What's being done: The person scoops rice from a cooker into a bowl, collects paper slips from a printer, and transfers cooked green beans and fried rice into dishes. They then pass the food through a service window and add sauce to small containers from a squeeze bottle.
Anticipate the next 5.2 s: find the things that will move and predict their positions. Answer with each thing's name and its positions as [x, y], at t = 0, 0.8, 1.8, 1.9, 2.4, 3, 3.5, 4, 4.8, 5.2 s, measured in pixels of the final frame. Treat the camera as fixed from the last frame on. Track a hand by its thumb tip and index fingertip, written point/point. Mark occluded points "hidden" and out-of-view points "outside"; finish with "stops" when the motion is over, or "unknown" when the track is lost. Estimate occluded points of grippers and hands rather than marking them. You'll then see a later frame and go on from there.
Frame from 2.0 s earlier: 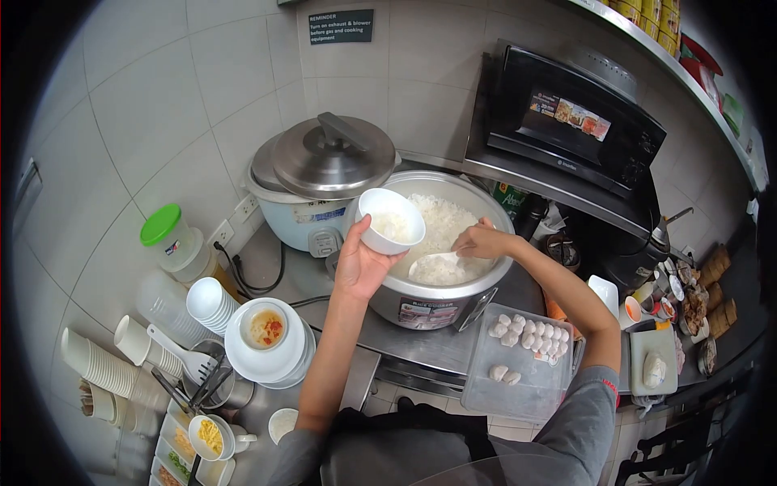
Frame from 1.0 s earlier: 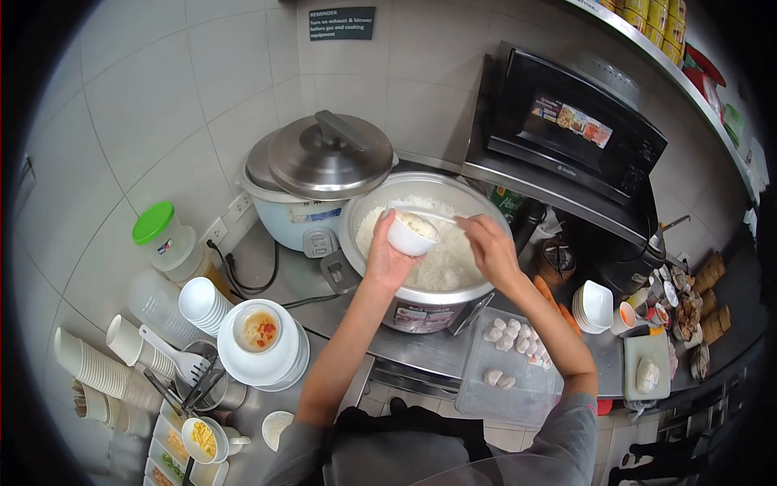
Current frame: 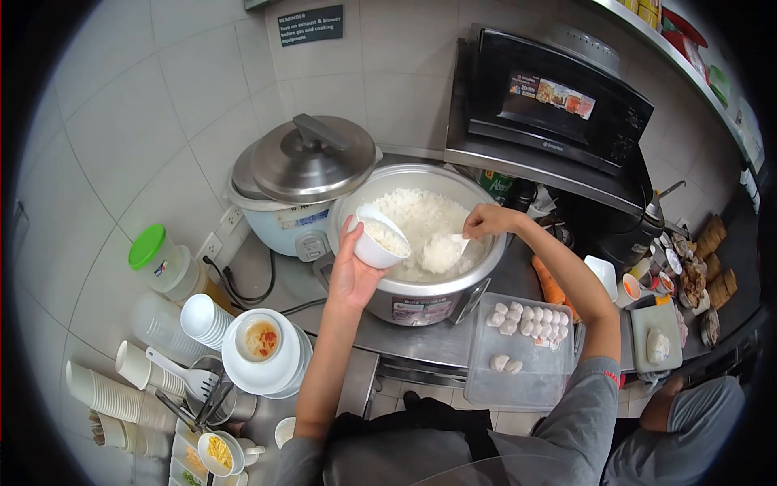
white rice bowl: [380, 238] [391, 232] [367, 234] [367, 233] [356, 234] [376, 233] [385, 224] [384, 224] [383, 227] [378, 225]
white rice paddle: [446, 249] [402, 217] [420, 225] [413, 233] [406, 260] [409, 202] [402, 177] [416, 205] [395, 211] [407, 208]
left hand: [355, 225]/[367, 216] [359, 214]/[384, 212] [338, 220]/[364, 215] [336, 222]/[362, 215] [324, 223]/[350, 213] [350, 217]/[365, 213] [357, 211]/[380, 203] [350, 209]/[381, 206] [341, 212]/[379, 207] [338, 218]/[370, 204]
right hand: [467, 236]/[468, 237] [463, 240]/[435, 222] [452, 218]/[443, 214] [439, 229]/[434, 226] [431, 251]/[426, 248] [444, 220]/[434, 206] [453, 210]/[435, 187] [448, 229]/[434, 209] [446, 239]/[429, 219] [434, 251]/[425, 227]

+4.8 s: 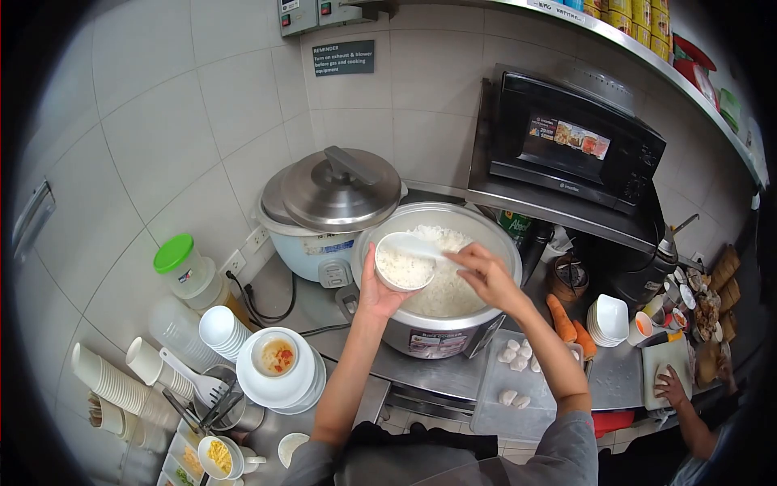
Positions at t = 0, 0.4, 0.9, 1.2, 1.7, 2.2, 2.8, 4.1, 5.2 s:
white rice bowl: [404, 261] [400, 258] [366, 282] [342, 296] [312, 298] [276, 341] outside outside outside
white rice paddle: [416, 247] [428, 245] [377, 246] [344, 258] [313, 285] [323, 161] [339, 168] [342, 241] hidden
steel rice cooker lid: [341, 188] [341, 188] [341, 188] [341, 188] [341, 188] [332, 192] [340, 193] [408, 314] [348, 461]
left hand: [367, 244]/[402, 242] [364, 250]/[393, 239] [324, 271]/[363, 257] [300, 289]/[339, 271] [272, 296]/[304, 277] [235, 339]/[272, 315] outside/[262, 478] outside unknown
right hand: [463, 275]/[448, 256] [450, 287]/[443, 264] [428, 266]/[417, 250] [394, 271]/[383, 257] [364, 283]/[349, 273] [335, 194]/[339, 185] [357, 183]/[357, 152] [382, 260]/[370, 226] unknown

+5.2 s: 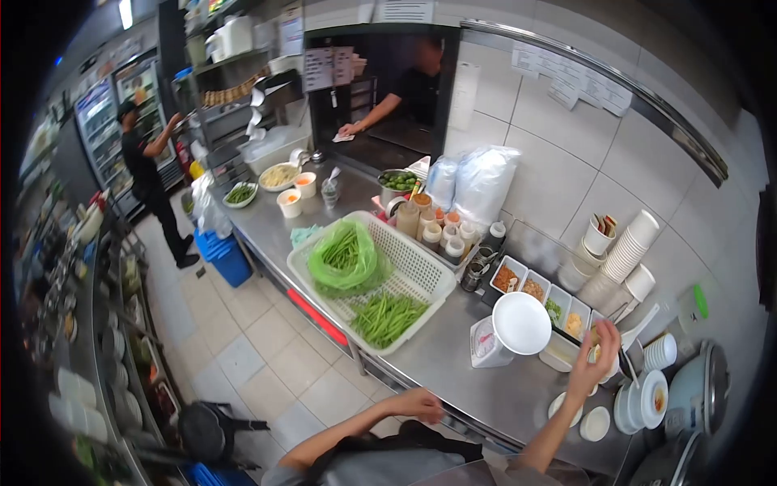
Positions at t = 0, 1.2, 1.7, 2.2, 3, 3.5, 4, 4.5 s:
bunch of printed paper slips: [257, 112] [257, 112] [257, 112] [255, 107] [259, 106] [265, 94] [310, 59] [390, 82]
printed paper slip: hidden hidden hidden hidden [245, 97] [283, 105] [340, 100] [434, 133]
left hand: [440, 412]/[438, 419] [295, 314]/[291, 314] [278, 301]/[271, 303] [239, 211]/[251, 208] [242, 101]/[250, 99] [250, 88]/[252, 86] [284, 51]/[293, 47] [360, 69]/[373, 64]
right hand: [593, 335]/[602, 324] [486, 222]/[499, 194] [295, 138]/[289, 120] [251, 95]/[253, 90] [252, 98]/[250, 89] [294, 109]/[288, 105] [349, 105]/[344, 99] [448, 140]/[442, 129]

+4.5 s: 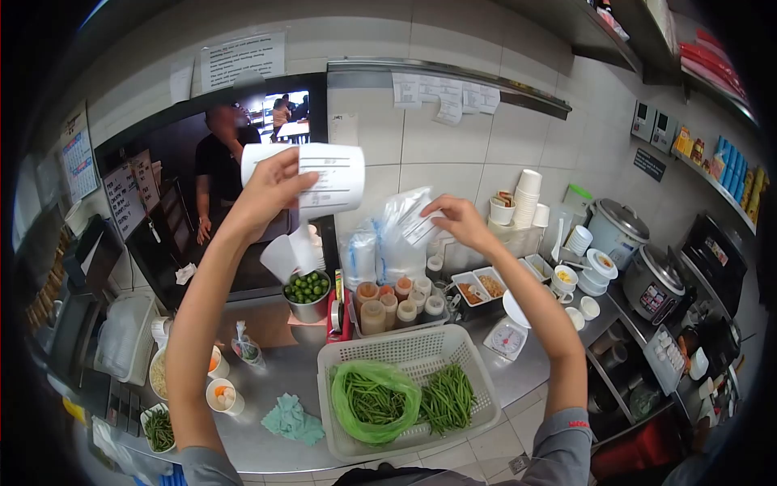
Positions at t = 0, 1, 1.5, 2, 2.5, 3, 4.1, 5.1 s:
bunch of printed paper slips: [313, 177] [477, 202] [484, 201] [451, 183] [454, 187] [447, 167] [477, 178] [298, 439]
printed paper slip: [419, 222] [505, 93] [514, 102] [509, 103] [509, 103] [509, 103] [509, 103] hidden
printed paper slip: hidden hidden hidden [494, 161] [512, 162] [518, 171] [535, 111] hidden
left hand: [318, 175]/[322, 159] [487, 210]/[480, 203] [493, 211]/[488, 205] [482, 212]/[479, 206] [483, 185]/[466, 173] [450, 163]/[449, 159] [469, 175]/[465, 172] [262, 466]/[290, 443]
right hand: [439, 222]/[425, 214] [511, 107]/[508, 99] [509, 96]/[514, 89] [474, 165]/[465, 135] [497, 166]/[490, 146] [501, 180]/[490, 158] [489, 127]/[473, 128] [271, 408]/[222, 375]

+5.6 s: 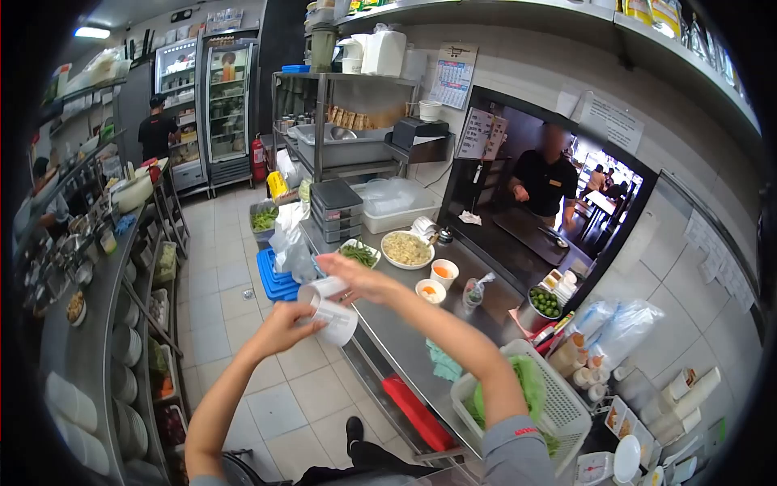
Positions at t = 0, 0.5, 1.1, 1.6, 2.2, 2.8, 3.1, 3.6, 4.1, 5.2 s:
bunch of printed paper slips: [329, 311] [273, 310] [327, 369] [189, 286] [139, 167] [108, 165] [104, 157] [114, 158] [113, 161] [96, 148]
left hand: [323, 325]/[319, 320] [268, 381]/[263, 382] [274, 340]/[271, 344] [219, 364]/[216, 368] [134, 179]/[132, 176] [106, 170]/[104, 173] [101, 162]/[99, 164] [112, 159]/[110, 162] [113, 160]/[111, 163] [95, 149]/[93, 152]
right hand: [324, 264]/[317, 263] [268, 309]/[266, 305] [315, 360]/[315, 360] [186, 275]/[178, 273] [145, 162]/[141, 152] [111, 164]/[107, 158] [109, 146]/[107, 142] [101, 99]/[101, 101] [104, 99]/[104, 100] [95, 103]/[93, 101]

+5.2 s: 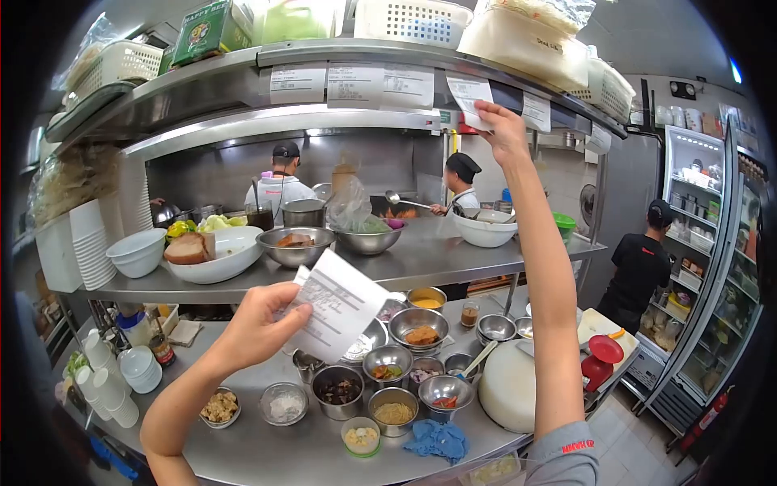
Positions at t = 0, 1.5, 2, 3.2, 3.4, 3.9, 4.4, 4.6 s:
bunch of printed paper slips: [336, 306] [272, 287] [275, 181] [276, 114] [297, 125] [282, 150] [164, 459] hidden
printed paper slip: hidden hidden hidden [278, 102] [300, 100] [307, 90] hidden hidden
printed order ticket: [471, 102] hidden [494, 103] [494, 103] [494, 103] [494, 103] hidden hidden
printed order ticket: [408, 86] [460, 91] [454, 95] [454, 95] [454, 95] [454, 95] hidden hidden
printed order ticket: [354, 85] [354, 85] [351, 89] [410, 85] [410, 85] [410, 85] hidden hidden
printed order ticket: [297, 84] [297, 84] [297, 84] [364, 81] [341, 101] [355, 83] hidden hidden
left hand: [308, 311]/[308, 311] [253, 290]/[260, 292] [256, 180]/[266, 184] [263, 108]/[264, 116] [290, 100]/[289, 113] [283, 98]/[283, 123] [154, 468]/[134, 434] unknown
right hand: [479, 111]/[477, 103] [471, 102]/[467, 85] [366, 92]/[357, 89] [389, 94]/[368, 82] [376, 113]/[362, 97] [376, 103]/[379, 82] [203, 461]/[191, 444] unknown

